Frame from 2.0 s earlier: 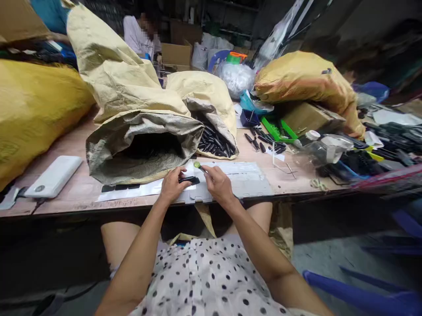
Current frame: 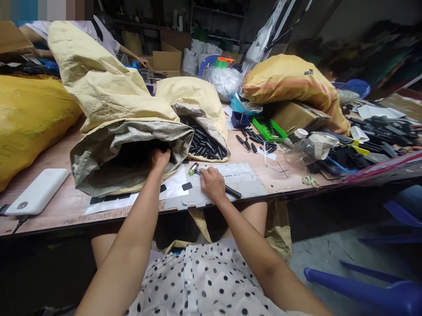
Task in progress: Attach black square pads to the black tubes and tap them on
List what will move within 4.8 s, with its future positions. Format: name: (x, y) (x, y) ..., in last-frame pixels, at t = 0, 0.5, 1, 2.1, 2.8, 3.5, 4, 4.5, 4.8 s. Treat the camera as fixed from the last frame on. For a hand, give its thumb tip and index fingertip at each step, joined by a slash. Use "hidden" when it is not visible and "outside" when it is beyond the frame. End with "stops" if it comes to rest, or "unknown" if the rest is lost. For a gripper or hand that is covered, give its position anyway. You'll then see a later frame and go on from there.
small mallet with yellow-green tip and black handle: (214, 182) (214, 182) (215, 182) (199, 195) (216, 182) stops
black tube: hidden hidden (182, 184) (181, 182) (183, 185) (182, 232) hidden hidden hidden
left hand: (170, 150)/(169, 155) (169, 155)/(167, 152) (181, 187)/(182, 181) (181, 187)/(179, 180) (178, 182)/(180, 185) (183, 219)/(176, 235) (191, 232)/(187, 238) (166, 157)/(164, 158) (169, 170)/(168, 169)
right hand: (202, 175)/(198, 171) (202, 175)/(198, 170) (202, 174)/(199, 170) (191, 189)/(183, 181) (204, 173)/(200, 169) stops

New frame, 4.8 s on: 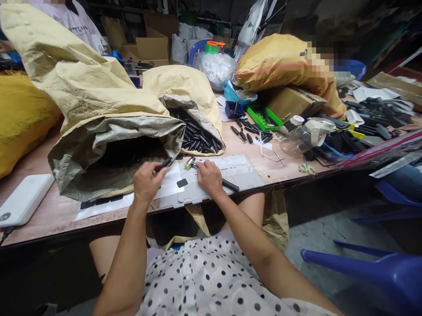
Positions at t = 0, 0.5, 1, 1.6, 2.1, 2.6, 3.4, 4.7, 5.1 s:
small mallet with yellow-green tip and black handle: (212, 176) (212, 175) (203, 185) (201, 183) (210, 175) stops
black tube: (163, 165) (175, 180) (177, 179) (177, 179) (175, 179) hidden hidden hidden hidden
left hand: (163, 168)/(161, 167) (177, 181)/(177, 179) (178, 181)/(178, 180) (178, 182)/(179, 179) (176, 183)/(176, 183) (179, 216)/(177, 223) (142, 156)/(140, 160) (172, 184)/(173, 183) (172, 185)/(173, 182)
right hand: (199, 169)/(195, 165) (199, 169)/(195, 164) (194, 181)/(186, 173) (192, 177)/(184, 170) (198, 169)/(192, 162) stops

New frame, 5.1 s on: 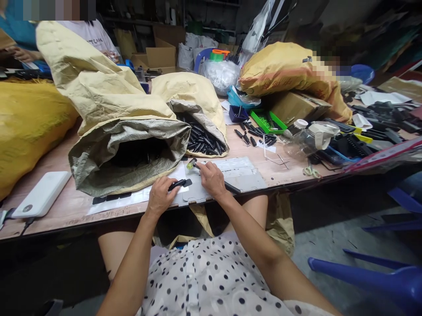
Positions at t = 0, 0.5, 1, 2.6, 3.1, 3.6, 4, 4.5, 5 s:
small mallet with yellow-green tip and black handle: (214, 177) (203, 190) (200, 191) (213, 175) (213, 175) (213, 175) (213, 175) (213, 174) (209, 184)
left hand: (177, 184)/(178, 182) (178, 184)/(180, 181) (177, 184)/(180, 182) (187, 287)/(199, 241) unknown
right hand: (201, 170)/(195, 164) (194, 184)/(186, 176) (190, 186)/(181, 180) (201, 170)/(196, 163) (201, 170)/(196, 163) (201, 170)/(196, 163) (200, 170)/(195, 164) (200, 170)/(196, 163) (199, 177)/(191, 169)

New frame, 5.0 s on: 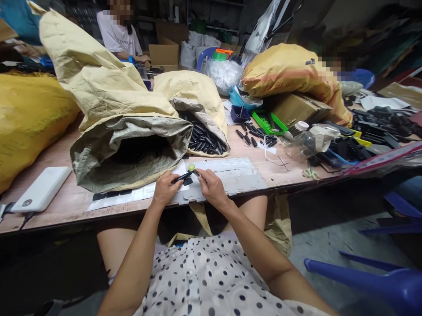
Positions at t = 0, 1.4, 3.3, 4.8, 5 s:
small mallet with yellow-green tip and black handle: (209, 183) (217, 172) (216, 175) (219, 186) (217, 193)
black tube: (181, 177) (187, 186) hidden hidden hidden
left hand: (180, 180)/(182, 178) (184, 190)/(184, 188) unknown
right hand: (200, 176)/(192, 168) (205, 163)/(201, 159) (204, 166)/(203, 165) (215, 185)/(213, 183) (211, 192)/(207, 183)

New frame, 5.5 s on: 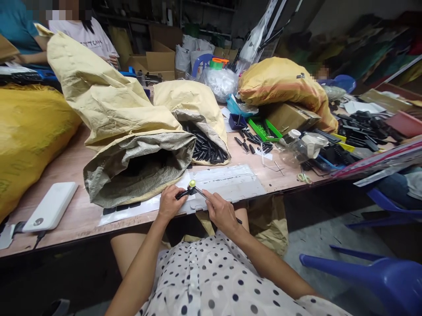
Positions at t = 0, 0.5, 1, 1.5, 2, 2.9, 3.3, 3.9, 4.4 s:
small mallet with yellow-green tip and black handle: (212, 202) (211, 197) (218, 182) (218, 182) (217, 182) (213, 189) (210, 197) (209, 192) (216, 182)
black tube: (185, 193) (186, 191) (190, 228) hidden hidden hidden hidden hidden hidden
left hand: (184, 195)/(186, 192) (185, 195)/(186, 192) (192, 227)/(195, 223) (192, 224)/(193, 226) (142, 164)/(140, 158) (184, 190)/(186, 188) stops
right hand: (208, 200)/(200, 190) (209, 196)/(201, 186) (213, 180)/(209, 177) (213, 180)/(210, 178) (212, 180)/(210, 178) (210, 187)/(205, 186) (207, 195)/(198, 188) (207, 190)/(201, 184) (211, 180)/(208, 178)

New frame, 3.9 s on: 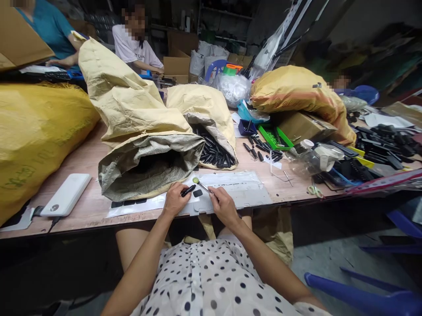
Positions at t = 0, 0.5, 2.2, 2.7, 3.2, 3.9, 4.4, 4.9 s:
small mallet with yellow-green tip and black handle: (214, 196) (221, 187) (221, 187) (221, 186) (214, 202) (209, 200) (223, 185) (222, 185)
black tube: hidden hidden hidden (189, 192) (188, 191) (188, 192) (190, 192) (196, 234)
left hand: (188, 192)/(189, 189) (188, 190)/(188, 189) (173, 156)/(172, 153) (187, 192)/(187, 191) (186, 193)/(187, 190) (186, 195)/(183, 183) (184, 198)/(186, 187) (193, 234)/(196, 231)
right hand: (211, 193)/(205, 187) (215, 184)/(213, 181) (215, 184)/(213, 182) (215, 183)/(213, 181) (210, 198)/(202, 191) (206, 199)/(197, 192) (218, 182)/(214, 178) (217, 182)/(214, 178)

